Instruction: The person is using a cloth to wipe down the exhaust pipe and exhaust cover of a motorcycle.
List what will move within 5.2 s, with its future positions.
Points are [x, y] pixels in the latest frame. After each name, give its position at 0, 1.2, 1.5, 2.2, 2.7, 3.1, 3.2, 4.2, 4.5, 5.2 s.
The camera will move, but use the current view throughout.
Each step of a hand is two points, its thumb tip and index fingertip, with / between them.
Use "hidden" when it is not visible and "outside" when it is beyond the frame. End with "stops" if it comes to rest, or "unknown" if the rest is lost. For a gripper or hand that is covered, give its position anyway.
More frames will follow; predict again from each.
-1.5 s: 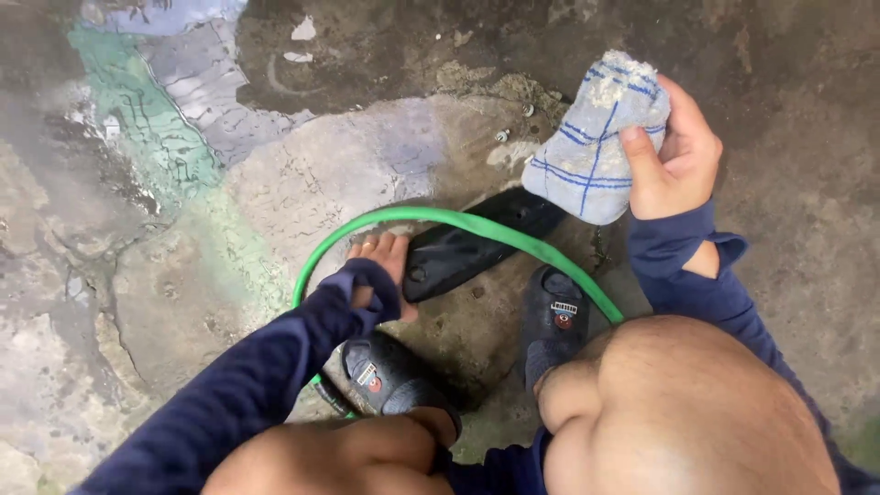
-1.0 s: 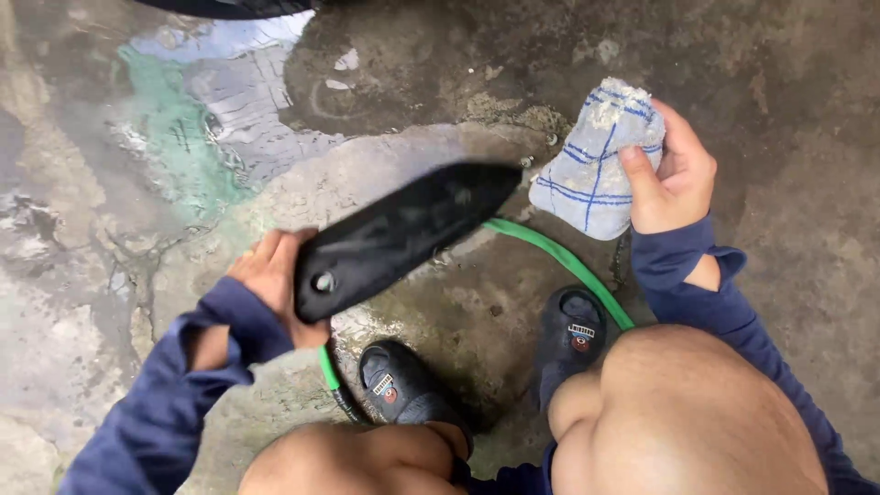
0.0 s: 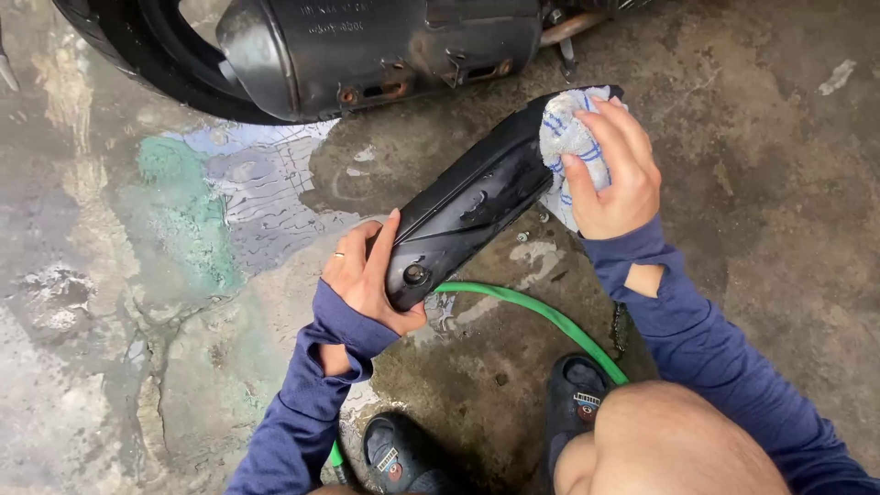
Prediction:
white cloth with blue stripes: [572, 148] [504, 156] [501, 152] [531, 145] [538, 133] [558, 123] [523, 130] [514, 138] [550, 115] [519, 175]
left hand: [414, 303]/[396, 213] [416, 297]/[404, 208] [416, 300]/[409, 213] [423, 298]/[413, 216] [422, 295]/[407, 218] [421, 295]/[406, 220] [420, 298]/[408, 221] [422, 297]/[402, 219] [423, 299]/[405, 221] [435, 311]/[402, 225]
right hand: [570, 150]/[580, 114] [504, 176]/[495, 142] [507, 173]/[497, 136] [515, 153]/[517, 123] [527, 133]/[531, 107] [544, 103]/[552, 79] [523, 129]/[527, 104] [526, 136]/[530, 114] [540, 112]/[548, 87] [515, 188]/[520, 152]

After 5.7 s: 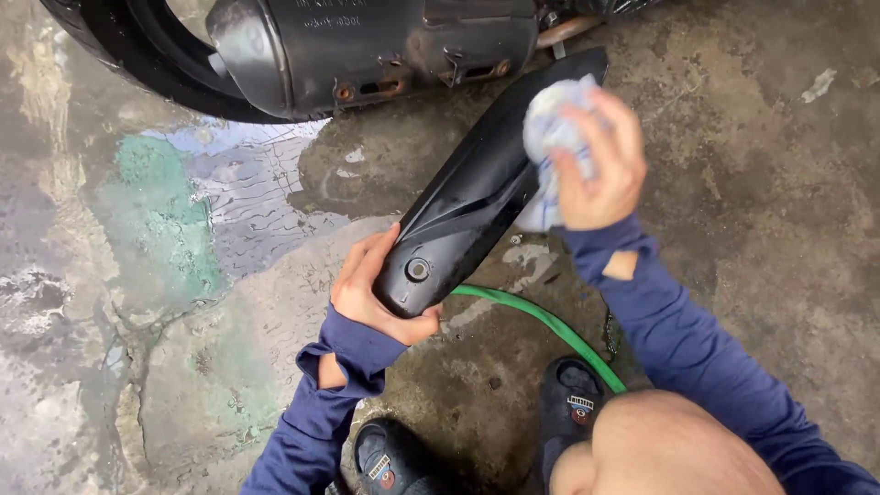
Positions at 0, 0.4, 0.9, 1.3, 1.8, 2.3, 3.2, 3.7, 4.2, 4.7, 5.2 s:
black plastic exhaust cover: [487, 173] [485, 174] [487, 180] [483, 182] [488, 185] [486, 190] [504, 134] [504, 155] [475, 228] [477, 258] [449, 225]
white cloth with blue stripes: [555, 144] [545, 159] [595, 118] [588, 138] [577, 127] [495, 169] [576, 185] [561, 202] [540, 217] [530, 223] [572, 159]
left hand: [433, 313]/[400, 226] [433, 315]/[402, 232] [432, 316]/[402, 234] [430, 320]/[398, 234] [433, 316]/[400, 230] [432, 308]/[412, 222] [447, 293]/[401, 212] [494, 338]/[444, 235] [476, 273]/[397, 117] [438, 258]/[473, 207] [434, 282]/[414, 193]
right hand: [548, 151]/[553, 122] [551, 164]/[549, 138] [602, 119]/[605, 86] [593, 125]/[604, 94] [569, 118]/[583, 91] [482, 188]/[483, 160] [644, 149]/[624, 135] [539, 186]/[571, 133] [513, 240]/[500, 161] [509, 259]/[476, 186] [543, 172]/[568, 115]

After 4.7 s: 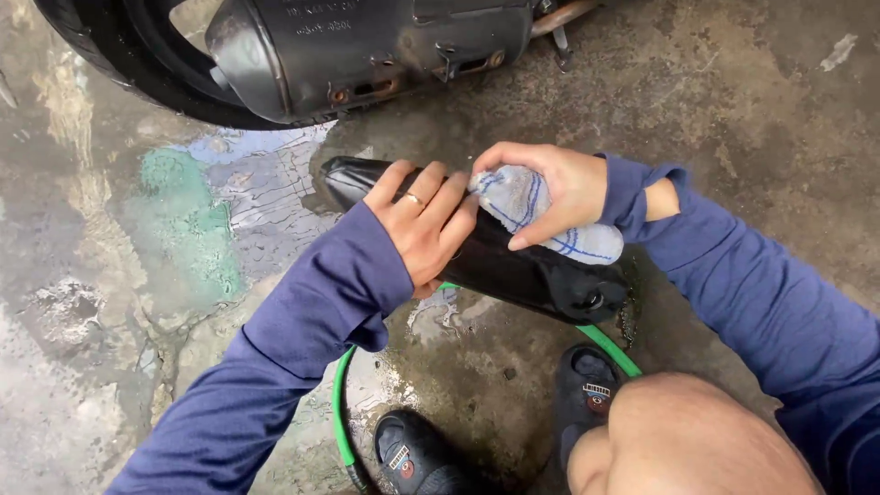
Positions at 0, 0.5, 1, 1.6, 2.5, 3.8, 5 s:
black plastic exhaust cover: [481, 247] [453, 216] [459, 207] [447, 204] [431, 195] [435, 203] [429, 204]
white cloth with blue stripes: [533, 210] [572, 144] [504, 171] [493, 165] [500, 147] [478, 155] [499, 154]
left hand: [442, 249]/[474, 197] [442, 273]/[416, 187] [450, 262]/[407, 193] [439, 259]/[397, 188] [431, 249]/[381, 177] [440, 244]/[389, 189] [426, 238]/[390, 189]
right hand: [514, 248]/[478, 176] [544, 158]/[564, 99] [452, 221]/[470, 179] [464, 201]/[452, 175] [500, 167]/[472, 155] [470, 167]/[466, 141] [494, 152]/[492, 126]

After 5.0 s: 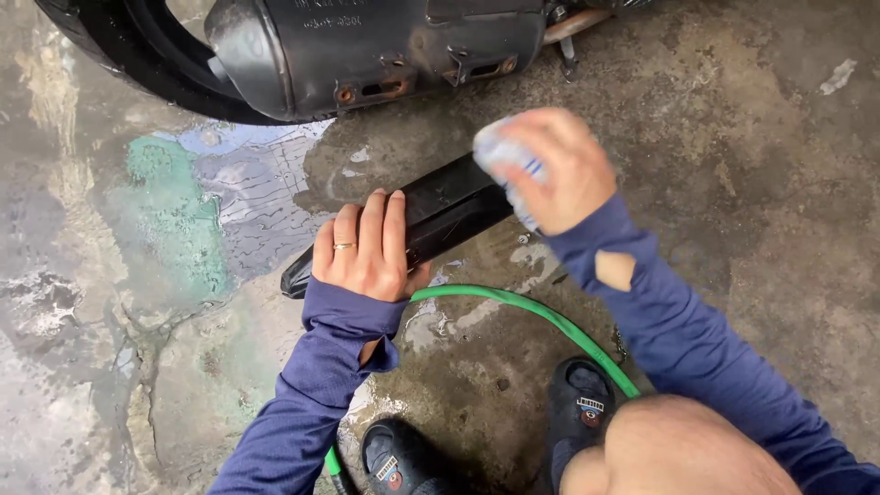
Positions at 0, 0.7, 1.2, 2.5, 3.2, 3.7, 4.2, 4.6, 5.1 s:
black plastic exhaust cover: [435, 209] [447, 202] [442, 191] [449, 187] [452, 185] [474, 172] [485, 215] [484, 212] [480, 220]
white cloth with blue stripes: [509, 161] [520, 161] [522, 161] [595, 128] [576, 142] [570, 158] [537, 177] [532, 189] [526, 190]
left hand: [430, 244]/[395, 193] [435, 259]/[389, 190] [442, 253]/[374, 191] [449, 262]/[379, 195] [454, 268]/[384, 204] [420, 242]/[457, 237] [420, 249]/[481, 254] [432, 242]/[459, 216] [416, 235]/[448, 216]
right hand: [503, 159]/[503, 132] [503, 172]/[505, 142] [530, 164]/[520, 131] [617, 78]/[621, 61] [575, 136]/[581, 107] [609, 118]/[622, 85] [523, 145]/[543, 121] [516, 164]/[531, 140] [514, 180]/[526, 128]

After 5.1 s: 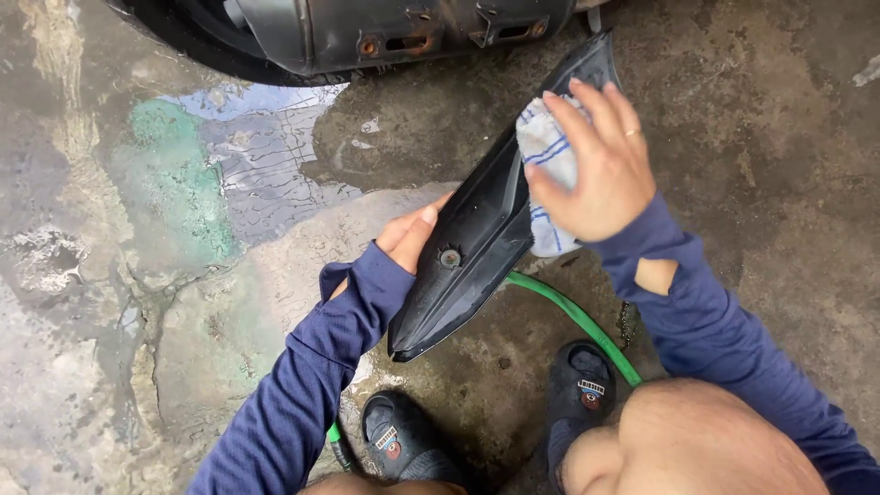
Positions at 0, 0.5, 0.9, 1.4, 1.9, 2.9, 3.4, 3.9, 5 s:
black plastic exhaust cover: [500, 197] [496, 191] [494, 179] [497, 175] [504, 173] [516, 169] [518, 179] [517, 173] [496, 180]
white cloth with blue stripes: [550, 168] [530, 157] [524, 156] [527, 158] [521, 160] [460, 260] [445, 295] [460, 279] [459, 274]
left hand: [434, 208]/[467, 192] [432, 199]/[465, 182] [430, 190]/[462, 171] [432, 189]/[464, 171] [427, 186]/[463, 169] [438, 174]/[468, 164] [453, 180]/[476, 173] [451, 177]/[472, 166] [440, 184]/[464, 169]
right hand: [539, 157]/[555, 102] [529, 168]/[525, 120] [523, 159]/[509, 126] [515, 153]/[512, 115] [513, 145]/[513, 108] [443, 276]/[425, 261] [452, 307]/[427, 293] [458, 306]/[431, 288] [465, 303]/[435, 288]

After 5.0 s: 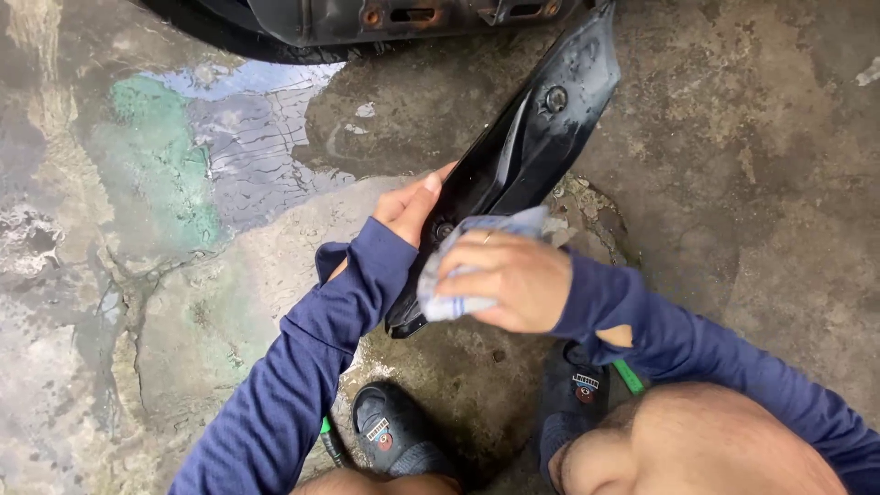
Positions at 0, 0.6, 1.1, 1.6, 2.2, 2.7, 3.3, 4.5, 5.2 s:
black plastic exhaust cover: [503, 170] [498, 194] [491, 209] [489, 212] [473, 210] [474, 206] [474, 204] [496, 194] [482, 208]
white cloth with blue stripes: [461, 268] [494, 209] [566, 135] [607, 118] [562, 172] [568, 177] [558, 163] [509, 204] [586, 157]
left hand: [444, 173]/[470, 158] [443, 193]/[468, 182] [428, 203]/[458, 192] [417, 211]/[448, 197] [406, 205]/[435, 191] [405, 205]/[434, 192] [409, 202]/[437, 189] [436, 196]/[458, 179] [423, 206]/[449, 192]
right hand: [466, 298]/[435, 282] [498, 224]/[478, 203] [569, 134]/[570, 100] [612, 103]/[606, 69] [571, 173]/[559, 143] [575, 175]/[568, 145] [563, 173]/[554, 146] [494, 199]/[488, 172] [590, 144]/[592, 110]

